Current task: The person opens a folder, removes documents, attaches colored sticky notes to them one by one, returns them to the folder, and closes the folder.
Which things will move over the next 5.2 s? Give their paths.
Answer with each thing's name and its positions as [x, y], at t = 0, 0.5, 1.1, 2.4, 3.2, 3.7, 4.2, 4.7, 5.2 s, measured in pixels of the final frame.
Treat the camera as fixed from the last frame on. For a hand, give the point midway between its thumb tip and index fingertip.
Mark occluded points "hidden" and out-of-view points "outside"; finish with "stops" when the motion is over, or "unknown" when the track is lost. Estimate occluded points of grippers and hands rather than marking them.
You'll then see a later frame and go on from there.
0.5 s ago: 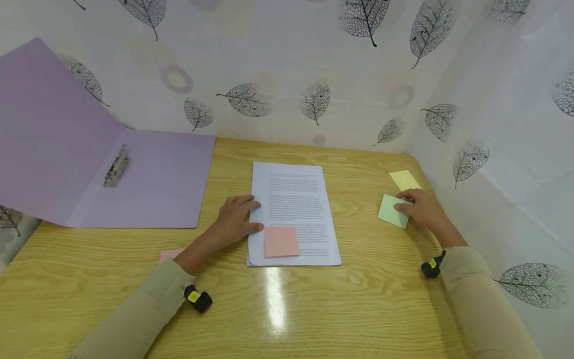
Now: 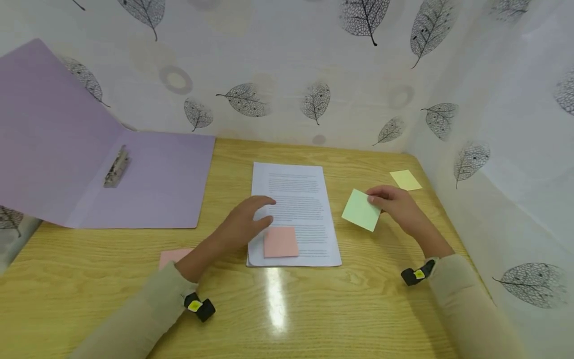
green sticky note pad: [361, 210] [308, 227] [299, 216] [288, 219] [289, 218] [290, 221] [285, 221] [283, 215] [279, 211]
single green sticky note: hidden hidden hidden hidden hidden [292, 217] [295, 213] [307, 204] [317, 194]
left hand: [274, 211] [298, 216] [290, 210] [282, 204] [280, 208] [283, 208] [278, 203] [274, 200] [267, 197]
right hand: [367, 197] [308, 210] [306, 205] [288, 220] [297, 218] [290, 216] [300, 208] [318, 200] [334, 191]

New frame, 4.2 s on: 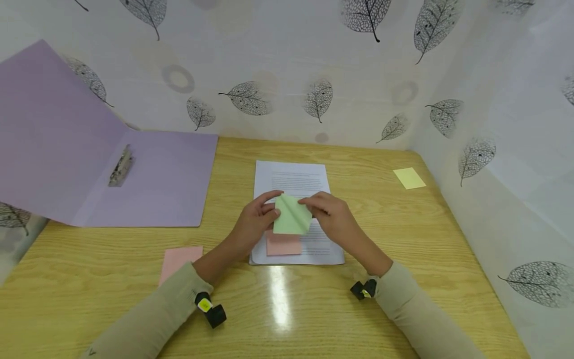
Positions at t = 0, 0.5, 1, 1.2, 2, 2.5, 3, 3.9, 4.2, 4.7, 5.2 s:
green sticky note pad: [287, 219] [285, 213] [281, 210] [268, 211] [142, 251] [122, 268] stops
single green sticky note: [297, 211] [309, 203] [320, 192] [329, 189] [337, 191] [337, 193] [336, 194] [312, 205] [310, 207] [307, 207] [313, 207]
left hand: [280, 201] [276, 198] [270, 195] [256, 197] [128, 233] [104, 251] [105, 243] [295, 199] [299, 192] stops
right hand: [303, 207] [320, 198] [336, 190] [343, 188] [349, 189] [349, 191] [348, 192] [325, 202] [312, 211] [312, 200] [325, 197]

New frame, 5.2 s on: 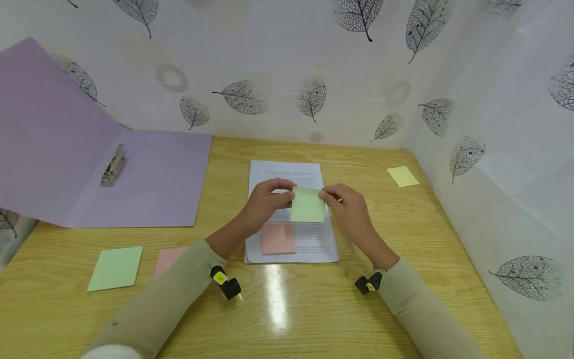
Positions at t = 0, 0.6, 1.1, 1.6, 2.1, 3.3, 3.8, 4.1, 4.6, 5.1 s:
printed first page of document: [289, 211] [289, 211] [289, 211] [289, 211] [289, 211] [289, 211] [289, 208] [289, 205] [283, 198] [243, 173]
left hand: [295, 192] [297, 192] [298, 194] [298, 196] [299, 195] [299, 226] [293, 260] [296, 244] [272, 200] [209, 175]
right hand: [320, 195] [320, 191] [320, 195] [319, 197] [316, 197] [319, 196] [320, 201] [323, 197] [330, 204] [318, 222]

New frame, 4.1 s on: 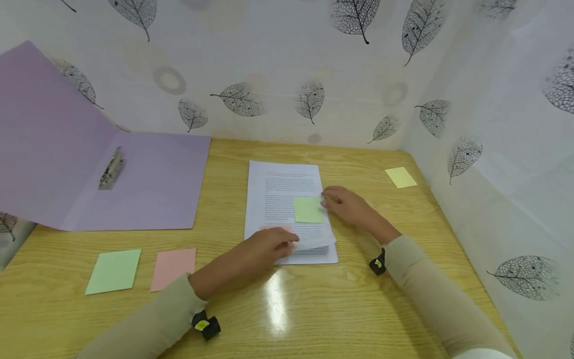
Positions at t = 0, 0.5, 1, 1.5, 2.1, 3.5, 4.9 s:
printed first page of document: [287, 206] [281, 200] [241, 174] [193, 174] [189, 178] stops
left hand: [294, 245] [270, 202] [207, 177] [144, 175] [132, 187] [256, 237] [256, 238]
right hand: [321, 198] [328, 205] [317, 223] [317, 223] [320, 219] [338, 196] [404, 180]

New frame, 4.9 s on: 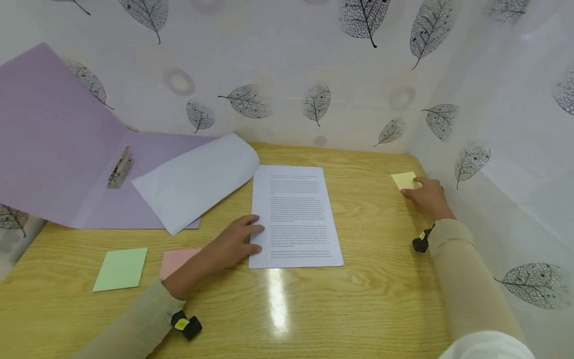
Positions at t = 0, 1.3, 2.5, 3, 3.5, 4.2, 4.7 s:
yellow sticky note pad: [405, 182] [299, 223] [292, 222] [291, 224] [287, 223] [271, 218] [203, 223]
single yellow sticky note: hidden hidden hidden [293, 221] [300, 216] [315, 200] [330, 205]
left hand: [262, 239] [290, 217] [282, 208] [285, 215] [279, 207] [258, 205] [184, 208]
right hand: [410, 184] [309, 209] [294, 217] [285, 225] [301, 210] [326, 199] [341, 206]

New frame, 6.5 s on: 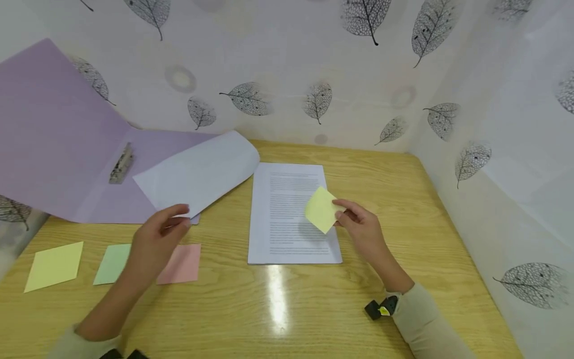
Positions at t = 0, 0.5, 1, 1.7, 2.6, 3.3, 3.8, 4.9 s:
single yellow sticky note: [321, 209] [313, 214] [304, 221] [303, 224] [307, 225] stops
left hand: [187, 215] [281, 209] [293, 203] [289, 208] [297, 208] [297, 212] [303, 210] [217, 170]
right hand: [334, 210] [324, 214] [309, 226] [312, 210] [319, 212] [319, 213] [313, 215] [325, 207]

